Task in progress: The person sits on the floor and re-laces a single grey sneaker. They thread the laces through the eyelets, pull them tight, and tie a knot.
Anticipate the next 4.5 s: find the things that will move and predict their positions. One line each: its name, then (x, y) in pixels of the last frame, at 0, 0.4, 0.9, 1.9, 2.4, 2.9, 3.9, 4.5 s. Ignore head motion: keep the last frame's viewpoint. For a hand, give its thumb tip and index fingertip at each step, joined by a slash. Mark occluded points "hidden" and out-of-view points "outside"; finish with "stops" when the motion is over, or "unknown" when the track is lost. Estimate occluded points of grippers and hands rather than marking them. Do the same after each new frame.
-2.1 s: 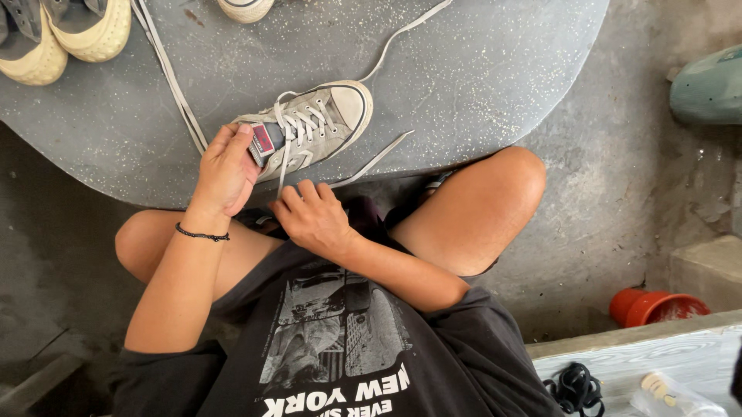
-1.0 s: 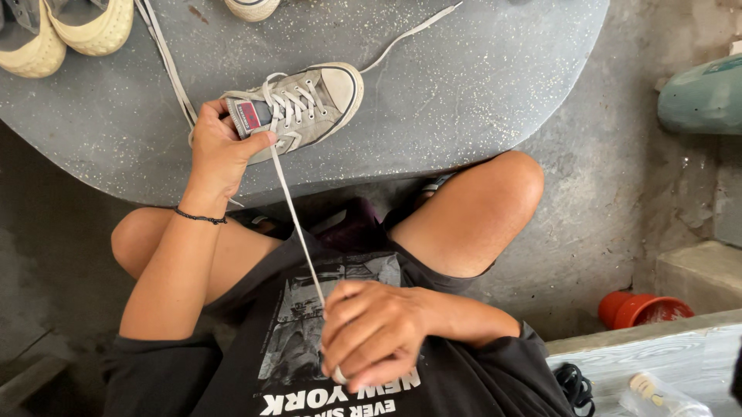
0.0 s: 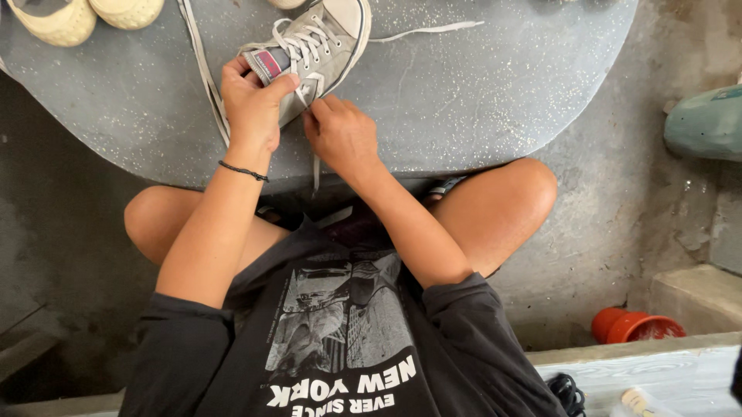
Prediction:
grey sneaker with white toe cap: (301, 58) (304, 56) (300, 40) (316, 41) (316, 41) (316, 41) (316, 41) outside
white shoelace: (304, 98) (343, 89) (352, 127) (331, 116) (343, 114) (337, 109) (315, 54) (302, 28)
left hand: (294, 79)/(258, 55) (290, 77)/(253, 55) (278, 66)/(246, 46) (364, 187)/(359, 170) (368, 180)/(362, 169) (375, 187)/(363, 171) (300, 100)/(304, 93) (266, 84)/(277, 66)
right hand: (304, 115)/(315, 117) (403, 142)/(409, 142) (436, 252)/(444, 248) (357, 178)/(360, 173) (356, 177)/(357, 172) (382, 160)/(368, 157) (311, 105)/(307, 81) (313, 68)/(311, 51)

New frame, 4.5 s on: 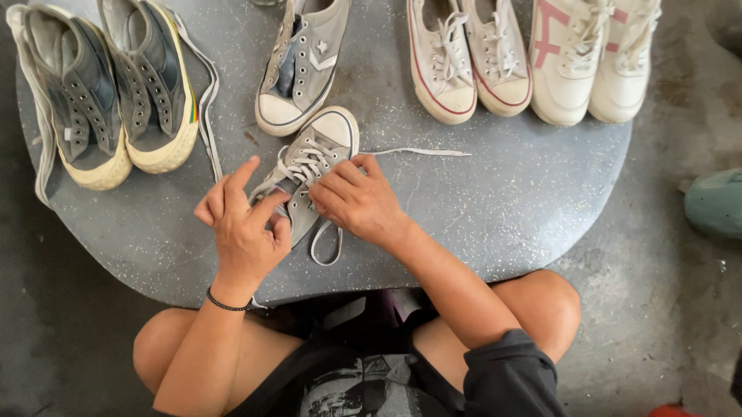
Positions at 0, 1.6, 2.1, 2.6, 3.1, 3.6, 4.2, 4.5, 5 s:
grey sneaker with white toe cap: (306, 168) (299, 183) (298, 182) (298, 186) (310, 231) (310, 230) (313, 245) (311, 244) (314, 252)
white shoelace: (306, 171) (241, 186) (267, 208) (315, 248) (315, 248) (315, 248) (315, 248) (315, 248) (318, 256)
left hand: (276, 213)/(285, 199) (60, 204)/(54, 192) unknown
right hand: (317, 200)/(314, 190) (338, 179)/(322, 155) (339, 179)/(322, 156) (334, 181)/(323, 158) (346, 260)/(347, 230) (348, 269)/(349, 211) (335, 250)/(332, 211) (336, 233)/(321, 219) (343, 234)/(332, 224)

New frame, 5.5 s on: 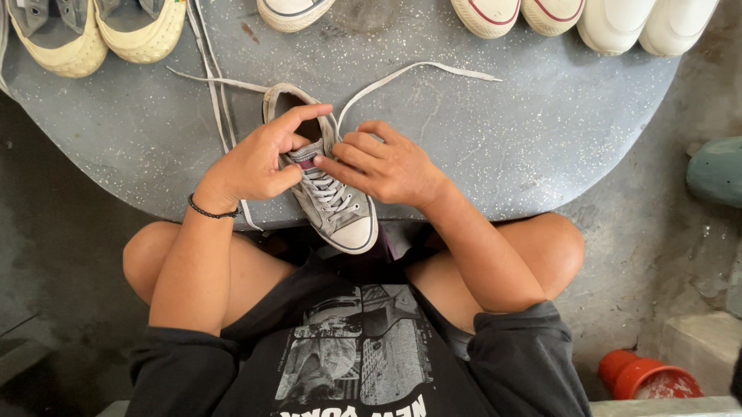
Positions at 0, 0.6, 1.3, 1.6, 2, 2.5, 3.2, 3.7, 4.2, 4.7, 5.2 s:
grey sneaker with white toe cap: (321, 174) (321, 174) (317, 178) (310, 188) (277, 181) (294, 159) (292, 157) (292, 158) (296, 161) stops
white shoelace: (327, 178) (333, 176) (331, 184) (342, 176) (372, 151) (345, 133) (321, 142) (333, 130) (381, 127) (343, 138) (326, 139)
left hand: (293, 172)/(328, 106) (293, 172)/(329, 111) (312, 183)/(327, 113) (307, 191)/(328, 125) (272, 180)/(287, 109) (289, 157)/(294, 95) (278, 150)/(289, 93) (282, 149)/(296, 99) (287, 152)/(305, 108) (293, 135)/(280, 123) (301, 158)/(296, 144)
right hand: (345, 170)/(321, 158) (351, 160)/(338, 152) (340, 171)/(333, 161) (365, 138)/(348, 123) (586, 35)/outside (470, 107)/(480, 81) (342, 139)/(335, 128) (416, 59)/(416, 58) (592, 24)/(593, 18) (394, 106)/(389, 99) (344, 137)/(350, 131)

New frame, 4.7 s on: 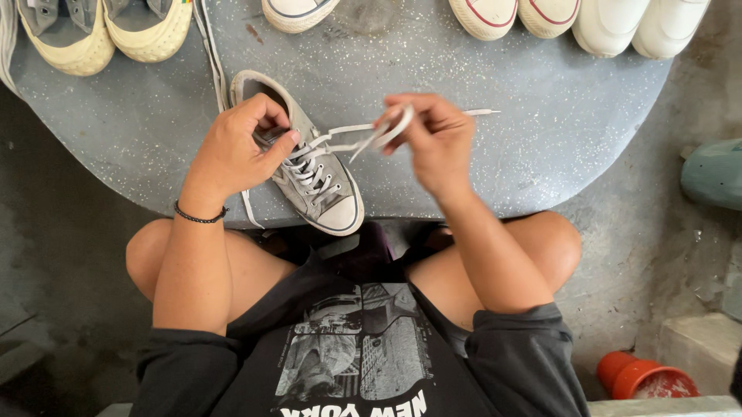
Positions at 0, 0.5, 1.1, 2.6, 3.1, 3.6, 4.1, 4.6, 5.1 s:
grey sneaker with white toe cap: (299, 158) (300, 159) (300, 157) (297, 156) (297, 156) (300, 152) (312, 153) (339, 145) (341, 143)
white shoelace: (345, 139) (328, 141) (323, 139) (312, 141) (263, 139) (228, 142) (329, 145) stops
left hand: (295, 136)/(283, 125) (303, 159)/(298, 145) (279, 147)/(286, 142) (286, 146)/(288, 137) (29, 105)/(8, 78) (44, 125)/outside (282, 156)/(278, 156) (310, 169)/(311, 172) (314, 180)/(315, 141)
right hand: (396, 109)/(391, 102) (346, 139)/(351, 133) (346, 131)/(356, 129) (332, 136)/(337, 131) (343, 136)/(339, 121) (328, 161)/(334, 147) (384, 170)/(381, 128) (323, 211)/(351, 173) (333, 195)/(350, 185)

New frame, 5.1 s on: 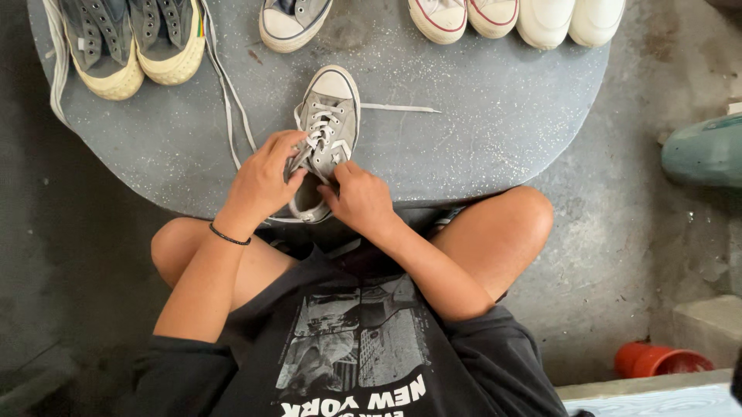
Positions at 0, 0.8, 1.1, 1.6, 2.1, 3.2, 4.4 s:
grey sneaker with white toe cap: (325, 139) (329, 154) (326, 154) (328, 152) (324, 151) stops
white shoelace: (318, 133) (314, 127) (306, 122) (299, 122) (305, 128) (317, 128) (305, 132)
left hand: (303, 173)/(300, 136) (300, 133)/(307, 138) (274, 124)/(281, 120) (274, 120)/(273, 109) (316, 169)/(279, 105) (310, 171)/(306, 162) (313, 173)/(303, 165)
right hand: (322, 188)/(336, 178) (316, 97)/(323, 79) (322, 164)/(328, 151) (319, 137)/(323, 135) (325, 180)/(327, 143) (331, 176)/(323, 162) (309, 112)/(298, 114)

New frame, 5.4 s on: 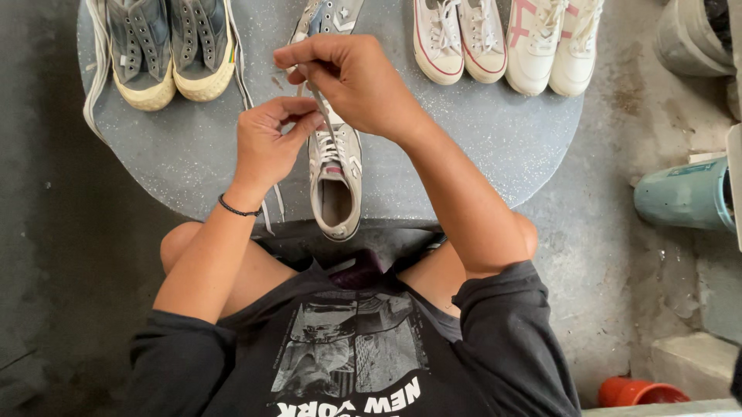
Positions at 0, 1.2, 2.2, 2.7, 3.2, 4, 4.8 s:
grey sneaker with white toe cap: (334, 164) (334, 164) (334, 164) (334, 164) (334, 164) (340, 143) (341, 143)
white shoelace: (322, 114) (319, 130) (325, 108) (330, 127) (320, 151) (333, 141) (333, 141)
left hand: (316, 119)/(316, 111) (307, 112)/(306, 108) (322, 102)/(316, 97) (267, 99)/(259, 95) (228, 137)/(215, 136) (303, 169)/(317, 145) (324, 167)/(321, 160)
right hand: (312, 67)/(283, 57) (318, 130)/(316, 124) (332, 107)/(340, 62) (399, 139)/(413, 127) (426, 182)/(430, 162) (347, 180)/(358, 160) (347, 171)/(348, 140)

